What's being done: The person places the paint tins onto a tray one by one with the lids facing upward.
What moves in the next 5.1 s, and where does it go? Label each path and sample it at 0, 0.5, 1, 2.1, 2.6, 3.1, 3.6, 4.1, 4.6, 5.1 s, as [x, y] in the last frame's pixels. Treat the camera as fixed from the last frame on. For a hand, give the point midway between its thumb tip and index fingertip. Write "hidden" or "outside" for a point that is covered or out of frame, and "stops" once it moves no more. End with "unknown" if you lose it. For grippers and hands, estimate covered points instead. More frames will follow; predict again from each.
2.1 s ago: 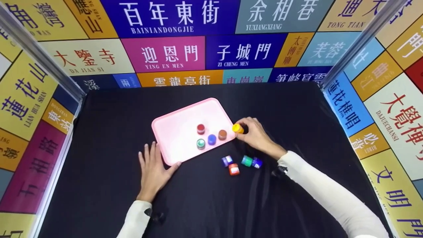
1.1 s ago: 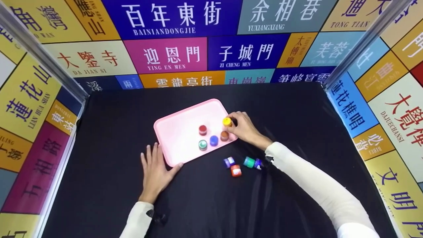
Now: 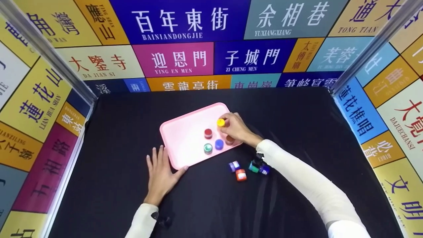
right hand: [224, 123] [220, 124] [219, 125] [237, 127] [243, 136] [251, 146] [254, 154] [255, 160] stops

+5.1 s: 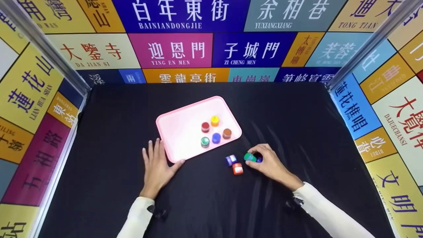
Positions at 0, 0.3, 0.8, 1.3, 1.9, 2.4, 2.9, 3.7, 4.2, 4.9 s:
green paint tin: [251, 158] [248, 154] [239, 149] [230, 146] [227, 135] [225, 125] stops
right hand: [251, 155] [250, 152] [242, 147] [233, 144] [230, 134] [229, 124] [229, 119] [229, 120] [234, 123] [241, 134]

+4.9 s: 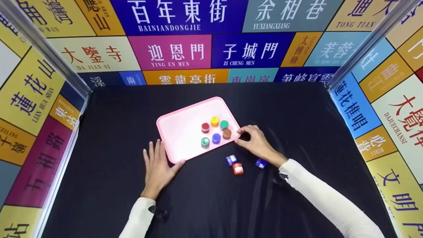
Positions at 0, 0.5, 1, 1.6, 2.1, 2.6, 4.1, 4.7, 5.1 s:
dark blue paint tin: [261, 163] [261, 163] [261, 163] [262, 162] [262, 162] [262, 163] [250, 151] [241, 136] [237, 130]
right hand: [241, 134] [250, 143] [256, 149] [260, 156] [262, 159] [263, 160] [253, 148] [244, 134] [240, 128]

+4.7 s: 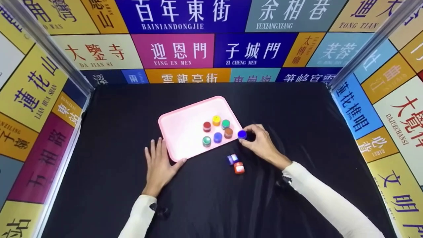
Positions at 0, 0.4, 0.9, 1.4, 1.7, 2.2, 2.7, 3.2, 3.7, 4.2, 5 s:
dark blue paint tin: [243, 135] [238, 129] [238, 126] [234, 120] [232, 116] [226, 113] stops
right hand: [246, 133] [242, 127] [242, 125] [238, 118] [235, 114] [229, 111] [228, 113] [235, 115] [243, 125] [250, 137] [247, 153]

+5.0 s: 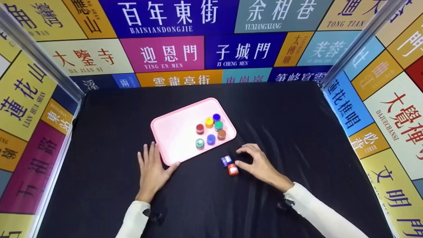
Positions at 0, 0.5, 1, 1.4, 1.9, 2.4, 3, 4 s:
orange paint tin: [233, 169] [233, 169] [233, 170] [233, 173] [234, 176] [232, 175] [225, 172] [207, 152]
right hand: [240, 154] [238, 161] [238, 162] [236, 168] [235, 175] [234, 173] [227, 170] [209, 151]

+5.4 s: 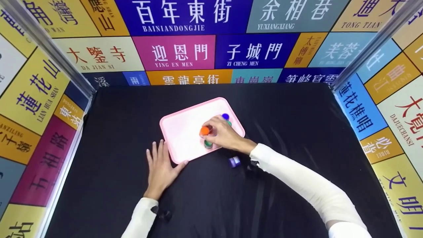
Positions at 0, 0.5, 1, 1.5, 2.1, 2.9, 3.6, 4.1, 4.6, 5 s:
right hand: [207, 130] [204, 128] [204, 128] [212, 132] [225, 138] [240, 146] [238, 159] [236, 161] stops

